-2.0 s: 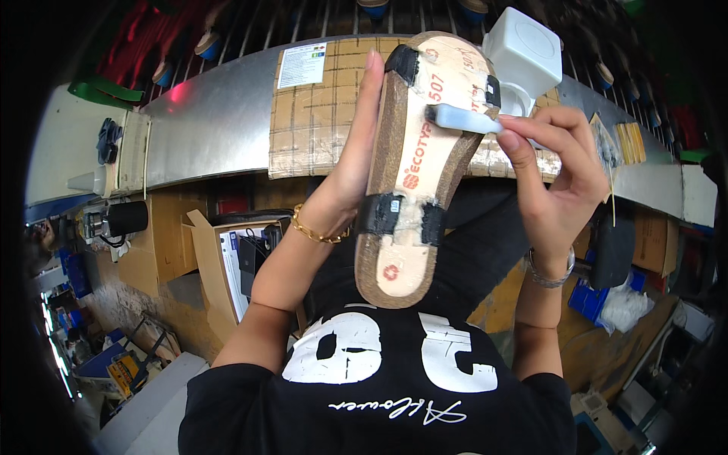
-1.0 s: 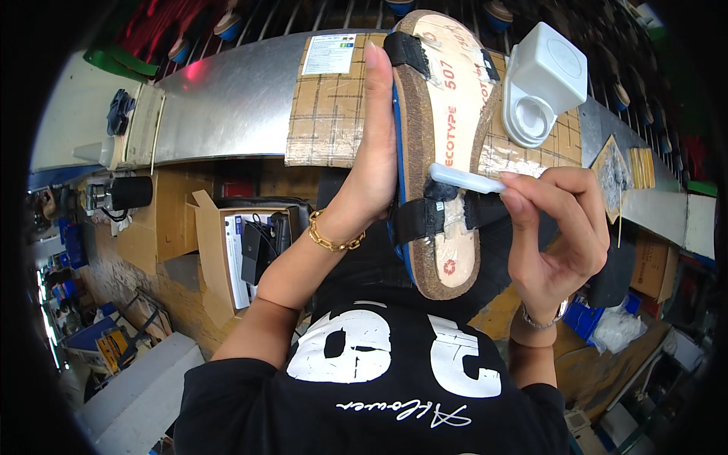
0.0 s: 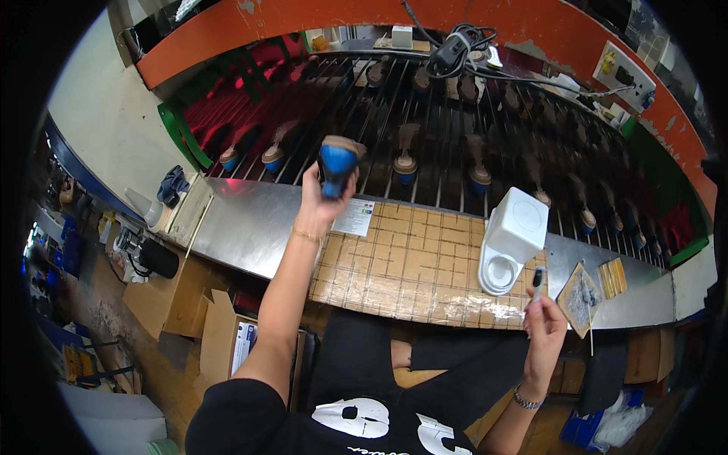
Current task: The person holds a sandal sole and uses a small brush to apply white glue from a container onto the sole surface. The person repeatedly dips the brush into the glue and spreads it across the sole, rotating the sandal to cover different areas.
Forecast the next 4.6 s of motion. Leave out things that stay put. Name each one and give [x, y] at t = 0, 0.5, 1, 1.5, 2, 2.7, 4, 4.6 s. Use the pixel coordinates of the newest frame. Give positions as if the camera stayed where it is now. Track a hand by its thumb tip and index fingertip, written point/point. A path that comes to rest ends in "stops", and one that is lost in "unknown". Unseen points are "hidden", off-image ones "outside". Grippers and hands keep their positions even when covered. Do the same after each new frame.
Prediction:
small pale blue glue brush: [536, 287] [520, 299] [531, 301] [506, 277] [515, 273] [491, 288] [485, 331] [493, 311]
cork sandal on blue last: [405, 159] [407, 160] [393, 151] [406, 249] [404, 315] [451, 328] [441, 318] [448, 319]
left hand: [324, 156]/[352, 161] [404, 143]/[399, 145] [372, 127]/[378, 131] [375, 270]/[403, 205] [424, 301]/[392, 252] [440, 320]/[426, 267] [429, 308]/[404, 259] [443, 309]/[420, 260]
right hand: [533, 303]/[528, 295] [515, 313]/[515, 302] [537, 314]/[542, 301] [518, 286]/[520, 278] [526, 282]/[526, 276] [513, 298]/[517, 282] [500, 333]/[506, 315] [504, 319]/[513, 308]

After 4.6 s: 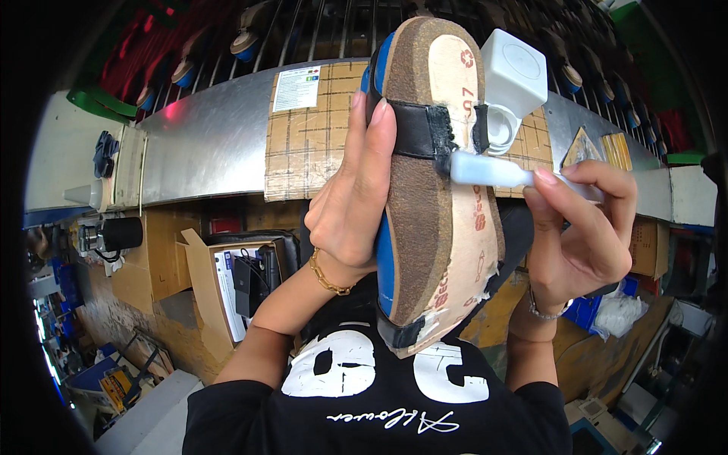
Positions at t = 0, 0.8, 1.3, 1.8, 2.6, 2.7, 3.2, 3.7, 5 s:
small pale blue glue brush: [500, 173] [462, 276] [493, 144] [443, 214] [445, 254] [444, 232] [439, 293] [452, 264] [508, 139]
cork sandal on blue last: [435, 188] [416, 183] [424, 192] [409, 175] [410, 175] [406, 171] [400, 179] [390, 195] [358, 180]
left hand: [424, 174]/[379, 109] [410, 140]/[350, 77] [428, 151]/[375, 75] [394, 131]/[344, 66] [394, 135]/[350, 69] [384, 134]/[339, 72] [378, 143]/[359, 78] [403, 166]/[389, 93] [290, 117]/[407, 138]
right hand: [517, 186]/[535, 169] [494, 290]/[485, 261] [516, 160]/[519, 143] [477, 224]/[483, 198] [471, 257]/[475, 230] [471, 240]/[476, 217] [464, 282]/[447, 268] [473, 258]/[470, 241] [522, 141]/[525, 142]

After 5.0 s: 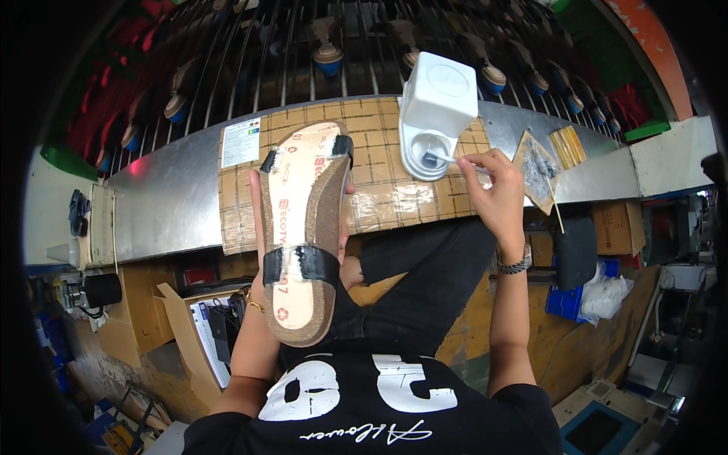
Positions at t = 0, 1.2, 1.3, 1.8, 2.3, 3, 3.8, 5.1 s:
small pale blue glue brush: [448, 160] [424, 216] [423, 221] [416, 188] [398, 201] [399, 239] [395, 256] [400, 303]
cork sandal on blue last: [304, 227] [388, 244] [386, 247] [382, 248] [365, 233] [364, 248] [344, 245] [338, 244]
left hand: [235, 175]/[344, 180] [320, 237]/[394, 234] [318, 238]/[395, 233] [283, 200]/[392, 191] [280, 198]/[377, 179] [268, 178]/[391, 168] [233, 183]/[372, 158] [224, 178]/[348, 148]
right hand: [462, 160]/[467, 159] [446, 212]/[454, 194] [444, 218]/[450, 199] [437, 207]/[439, 178] [429, 205]/[430, 187] [426, 232]/[423, 211] [422, 249]/[422, 222] [428, 304]/[420, 269]

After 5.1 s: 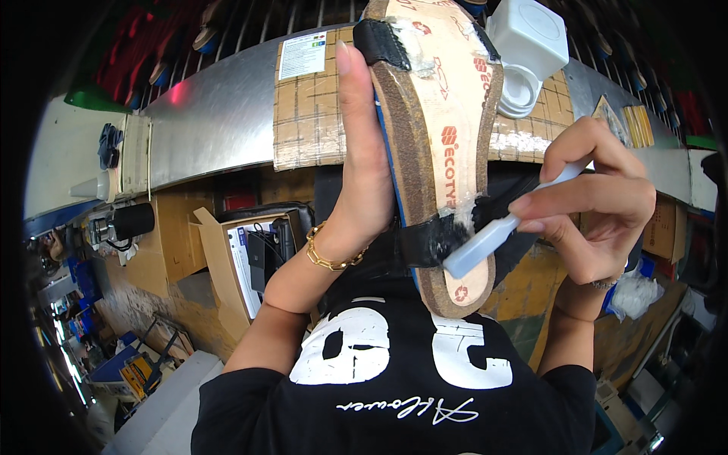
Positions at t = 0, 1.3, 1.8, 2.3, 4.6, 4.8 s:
small pale blue glue brush: [495, 235] [484, 183] [468, 213] [473, 227] [466, 165] [465, 135]
cork sandal on blue last: [435, 154] [374, 108] [409, 127] [436, 149] [423, 139] [422, 142]
left hand: [305, 51]/[450, 54] [260, 76]/[323, 26] [331, 36]/[423, 44] [388, 41]/[470, 63] [307, 41]/[433, 39] [295, 39]/[429, 33]
right hand: [525, 242]/[524, 199] [510, 208]/[512, 179] [488, 206]/[493, 185] [489, 215]/[492, 194] [499, 167]/[507, 147] [500, 141]/[506, 120]

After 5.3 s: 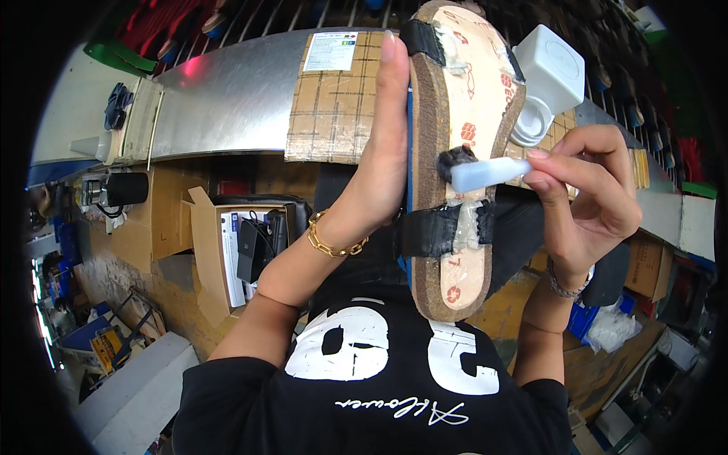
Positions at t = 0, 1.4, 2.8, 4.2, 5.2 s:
small pale blue glue brush: [495, 172] [578, 150] [568, 162] [536, 131] [555, 135]
cork sandal on blue last: [457, 157] [386, 114] hidden outside outside
cork sandal on blue last: outside outside outside [459, 147] [488, 171]
left hand: [374, 31]/[492, 63] [323, 60]/[382, 59] outside [456, 138]/[417, 62] [470, 144]/[473, 82]
right hand: [520, 172]/[532, 149] [577, 157]/[557, 146] [576, 179]/[581, 170] [558, 153]/[572, 128] [580, 152]/[591, 123]

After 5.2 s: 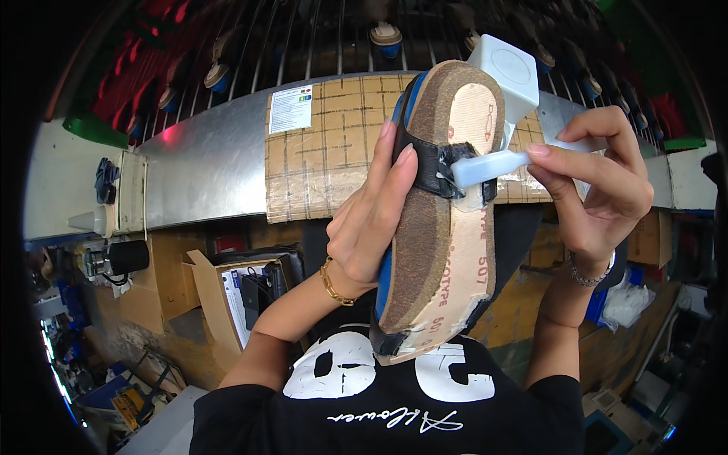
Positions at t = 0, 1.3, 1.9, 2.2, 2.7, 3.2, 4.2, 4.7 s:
small pale blue glue brush: [500, 164] [489, 167] [488, 210] [473, 254] [460, 292] [493, 130] [487, 189] [458, 244]
cork sandal on blue last: [441, 214] [423, 195] [419, 188] [416, 183] [423, 195] [435, 212] [425, 212] [397, 170]
left hand: [423, 188]/[407, 137] [391, 188]/[345, 103] [393, 165]/[345, 94] [383, 153]/[331, 95] [396, 149]/[347, 93] [423, 178]/[389, 130] [420, 193]/[366, 133] [390, 132]/[313, 85]
right hand: [532, 171]/[534, 143] [531, 197]/[533, 175] [515, 216]/[520, 188] [503, 253]/[498, 237] [497, 301]/[499, 283] [526, 147]/[533, 121] [527, 168]/[518, 148] [483, 241]/[485, 215]

